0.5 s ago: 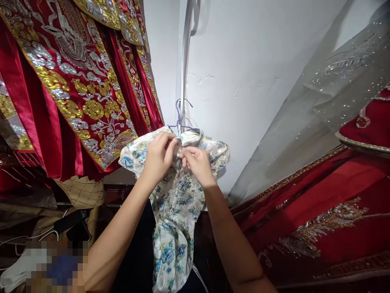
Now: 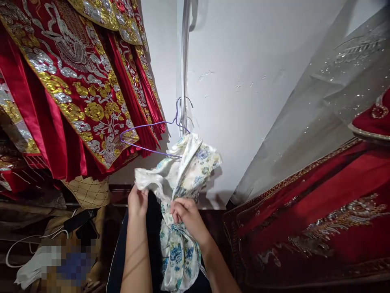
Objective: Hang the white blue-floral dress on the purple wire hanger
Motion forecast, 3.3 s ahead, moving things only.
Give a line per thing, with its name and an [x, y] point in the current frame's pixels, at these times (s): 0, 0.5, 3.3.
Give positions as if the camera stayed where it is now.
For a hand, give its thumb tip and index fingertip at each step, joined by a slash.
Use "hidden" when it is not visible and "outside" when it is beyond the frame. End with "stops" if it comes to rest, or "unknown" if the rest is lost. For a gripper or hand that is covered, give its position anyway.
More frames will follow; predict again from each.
white blue-floral dress: [180, 203] [178, 231] [173, 196]
right hand: [173, 201]/[174, 214] [178, 198]/[170, 193] [214, 153]/[203, 151]

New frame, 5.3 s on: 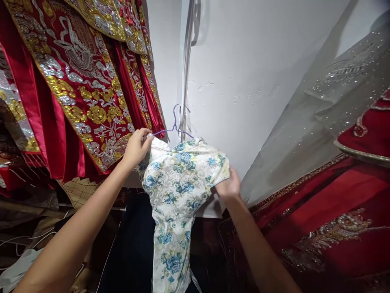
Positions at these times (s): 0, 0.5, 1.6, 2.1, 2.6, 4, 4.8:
white blue-floral dress: [177, 199] [189, 193] [176, 192] [170, 195] [170, 190] [175, 199] [175, 197]
purple wire hanger: [175, 135] [174, 125] [193, 134] [175, 141] [171, 143] [180, 142] [180, 142]
left hand: [152, 138]/[154, 135] [157, 134]/[159, 135] [102, 146]/[120, 138] unknown
right hand: [234, 161]/[218, 158] [224, 153]/[208, 141] [214, 156]/[219, 140] [208, 162]/[208, 149] [197, 168]/[199, 147] [189, 174]/[196, 172] [190, 164]/[192, 165]

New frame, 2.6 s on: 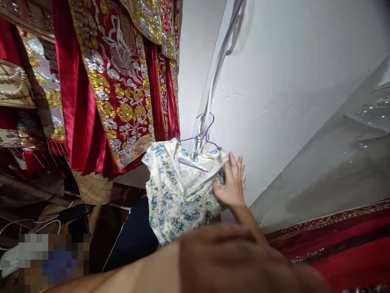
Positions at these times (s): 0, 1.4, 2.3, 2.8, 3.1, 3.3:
white blue-floral dress: [183, 199] [186, 211] [192, 210] [193, 225] [185, 263] [188, 264]
purple wire hanger: [198, 152] [217, 154] stops
right hand: [215, 181]/[221, 159] [206, 186]/[214, 186] [209, 176]/[210, 178] [213, 211]/[213, 196] [205, 208]/[193, 214] [194, 215]/[183, 216]

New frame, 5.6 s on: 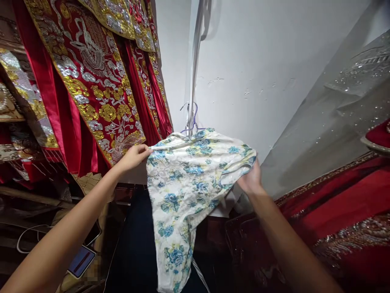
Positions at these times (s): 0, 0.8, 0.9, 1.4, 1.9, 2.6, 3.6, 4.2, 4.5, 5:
white blue-floral dress: [182, 191] [193, 183] [196, 184] [171, 229] [171, 185] [175, 196] [173, 195] [177, 195] [180, 191] [179, 189]
purple wire hanger: [192, 130] [205, 112] [212, 110] [169, 173] [180, 118] [179, 136] stops
left hand: [154, 151]/[149, 157] [161, 160]/[161, 153] [160, 155]/[159, 145] [176, 156]/[167, 175] [133, 154]/[155, 155] [165, 196]/[160, 187] [167, 207]/[158, 196] [176, 210]/[176, 216] [181, 204]/[179, 211] [171, 134]/[171, 138]
right hand: [253, 149]/[235, 147] [261, 142]/[256, 142] [273, 152]/[268, 150] [201, 199]/[195, 169] [218, 136]/[217, 124] [192, 182]/[188, 175] [180, 204]/[182, 215] [180, 188]/[178, 194] [183, 138]/[180, 142] [181, 151]/[179, 155]

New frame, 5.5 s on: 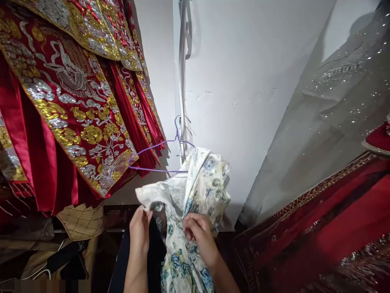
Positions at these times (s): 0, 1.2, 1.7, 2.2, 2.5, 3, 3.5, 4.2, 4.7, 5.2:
white blue-floral dress: [186, 220] [191, 251] [176, 220] [171, 213] [168, 212] [190, 203] [185, 206] [140, 267] [177, 205] [178, 222]
purple wire hanger: [174, 155] [174, 155] [174, 155] [174, 155] [182, 156] [179, 143] [177, 146] [148, 181] [199, 148] [176, 156]
left hand: [141, 203]/[143, 206] [184, 231]/[182, 239] [148, 214]/[144, 223] [143, 182]/[144, 186] [148, 163]/[155, 155] [143, 149]/[144, 150] [142, 157]/[146, 160] [166, 159]/[179, 172] [146, 193]/[162, 192] [155, 239]/[162, 231]
right hand: [185, 220]/[185, 232] [201, 235]/[199, 234] [192, 174]/[184, 159] [203, 178]/[192, 171] [200, 182]/[187, 175] [232, 152]/[226, 157] [231, 158]/[215, 157] [187, 206]/[186, 172] [219, 171]/[226, 149] [238, 210]/[240, 202]

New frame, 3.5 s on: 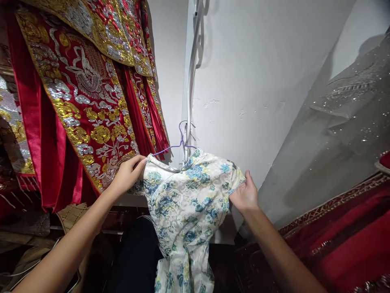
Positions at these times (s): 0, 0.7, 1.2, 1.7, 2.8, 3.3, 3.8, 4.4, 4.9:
white blue-floral dress: [186, 213] [137, 275] [177, 212] [177, 230] [186, 229] [188, 237] [172, 237] [178, 280] [187, 269]
purple wire hanger: [182, 152] [151, 185] [203, 155] [179, 162] stops
left hand: [146, 160]/[149, 163] [170, 164]/[181, 178] [147, 197]/[162, 197] [153, 246]/[160, 237] [189, 258]/[192, 264] [188, 183]/[193, 174] [116, 173]/[121, 176] [176, 219]/[180, 221] [179, 237]/[176, 241]
right hand: [235, 168]/[219, 166] [187, 214]/[188, 179] [222, 180]/[230, 158] [240, 223]/[243, 214] [195, 181]/[191, 189] [200, 180]/[194, 192] [195, 226]/[194, 241] unknown

